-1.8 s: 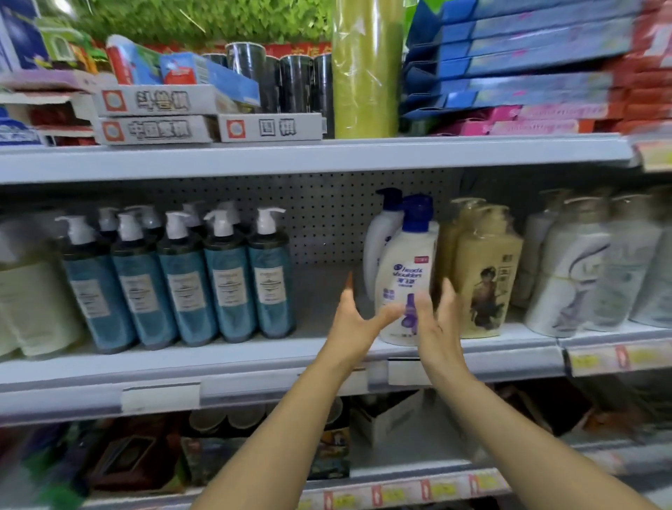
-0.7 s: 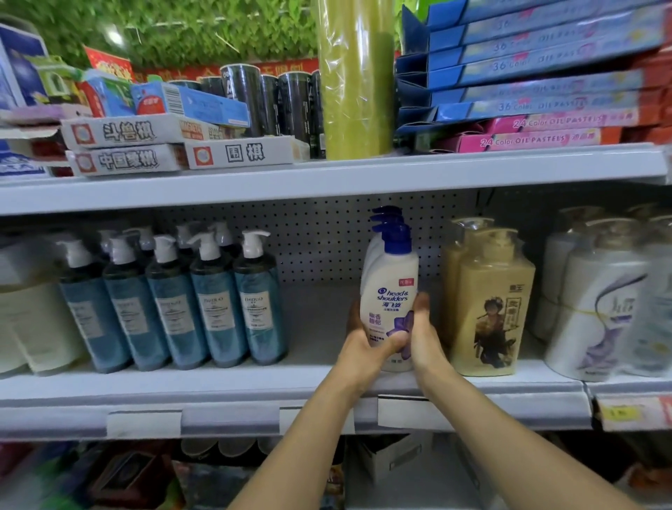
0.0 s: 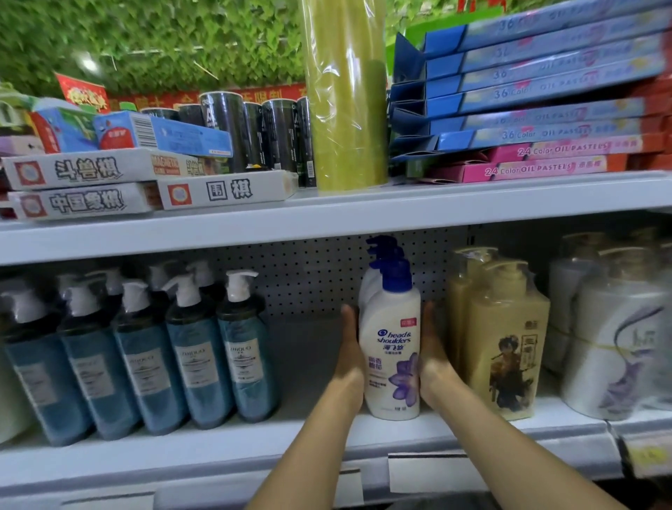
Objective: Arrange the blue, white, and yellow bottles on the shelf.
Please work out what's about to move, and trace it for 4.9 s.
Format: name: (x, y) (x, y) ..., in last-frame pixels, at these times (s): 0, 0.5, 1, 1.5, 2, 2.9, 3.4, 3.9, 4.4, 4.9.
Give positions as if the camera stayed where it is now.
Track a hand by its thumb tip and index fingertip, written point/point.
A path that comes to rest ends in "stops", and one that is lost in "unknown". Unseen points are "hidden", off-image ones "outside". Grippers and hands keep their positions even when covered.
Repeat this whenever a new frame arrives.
white Head & Shoulders bottles with blue pumps: (391, 345) (344, 361) (340, 360) (338, 359) (331, 359) stops
yellow pump shampoo bottles: (505, 343) (505, 343) (505, 343) (505, 343) (505, 343) (498, 342) (459, 349) (428, 354) (423, 353) (397, 351)
left hand: (344, 309)/(394, 323) (298, 319)/(348, 330) (299, 331)/(345, 352) (337, 341)/(330, 341) (452, 373)/(382, 320) (479, 324)/(487, 338) (448, 330)/(467, 344) (427, 360)/(411, 342) (363, 362)/(313, 342) (354, 361)/(339, 371)
right hand: (429, 305)/(385, 326) (379, 321)/(339, 345) (377, 334)/(330, 365) (374, 335)/(333, 374) (464, 359)/(452, 329) (541, 315)/(489, 339) (501, 326)/(446, 345) (471, 332)/(417, 351) (471, 333)/(421, 351) (445, 338)/(401, 351)

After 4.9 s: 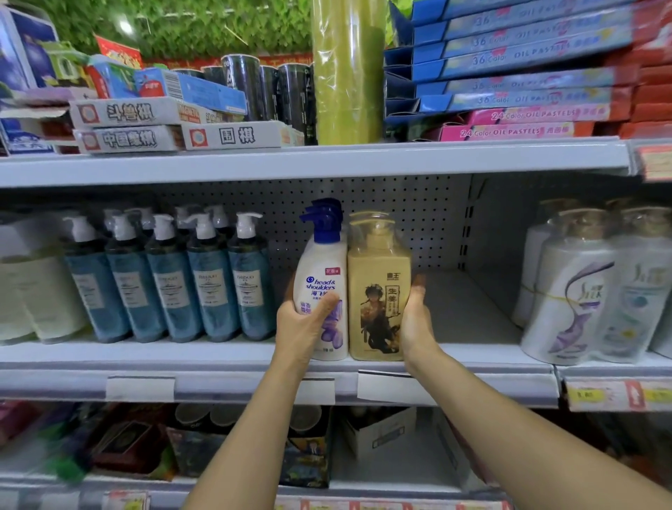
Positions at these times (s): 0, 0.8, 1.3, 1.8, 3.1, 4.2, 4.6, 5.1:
white Slek bottle bundle, purple then teal label: (600, 290) (600, 290) (600, 290) (600, 290) (579, 290) (534, 290) (505, 287) (493, 285)
left hand: (336, 293)/(325, 302) (346, 289)/(293, 277) (513, 295)/(470, 256) (585, 291)/(525, 269) (617, 275)/(553, 284) (557, 287)/(509, 309) (511, 289)/(487, 303) (502, 299)/(480, 292)
right hand: (419, 284)/(382, 295) (424, 291)/(406, 303) (554, 282)/(550, 261) (655, 286)/outside (667, 249)/(614, 263) (630, 252)/(537, 281) (591, 253)/(523, 283) (567, 269)/(515, 287)

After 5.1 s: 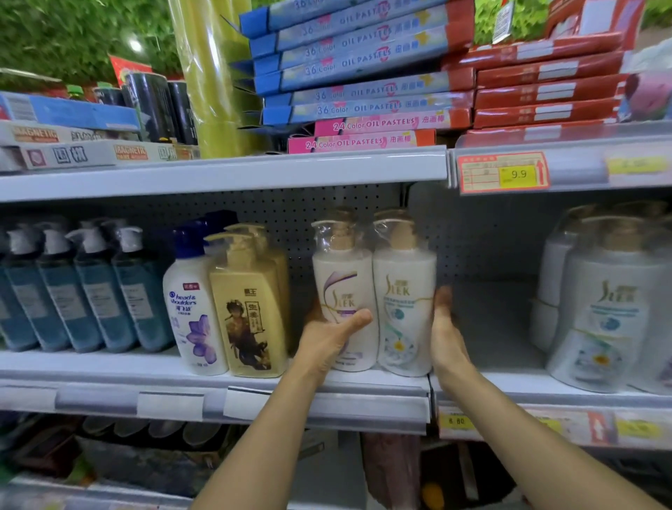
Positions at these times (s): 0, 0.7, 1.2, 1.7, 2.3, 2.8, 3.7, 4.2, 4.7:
white Slek bottle bundle, teal then purple label: (628, 308) (628, 308) (628, 308) (628, 308) (628, 308) (628, 308) (606, 307) (516, 305) (504, 304)
left hand: (372, 316)/(361, 308) (370, 315)/(359, 307) (359, 314)/(358, 318) (354, 317)/(347, 329) (364, 315)/(319, 305) (571, 332)/(502, 279) (627, 307)/(574, 292) (533, 308)/(484, 289) (506, 302)/(448, 281)
right hand: (444, 285)/(409, 302) (440, 281)/(406, 297) (437, 285)/(402, 299) (435, 284)/(403, 298) (438, 302)/(425, 310) (640, 310)/(634, 278) outside/(610, 307) (598, 274)/(534, 303) (576, 277)/(520, 301)

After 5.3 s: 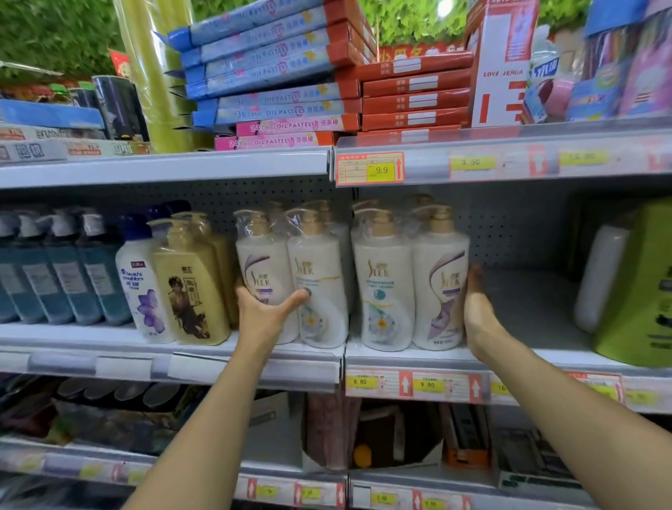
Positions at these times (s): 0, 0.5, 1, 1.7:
right hand: (475, 265)/(441, 284) (460, 259)/(428, 285) (452, 265)/(432, 291) (436, 273)/(431, 300)

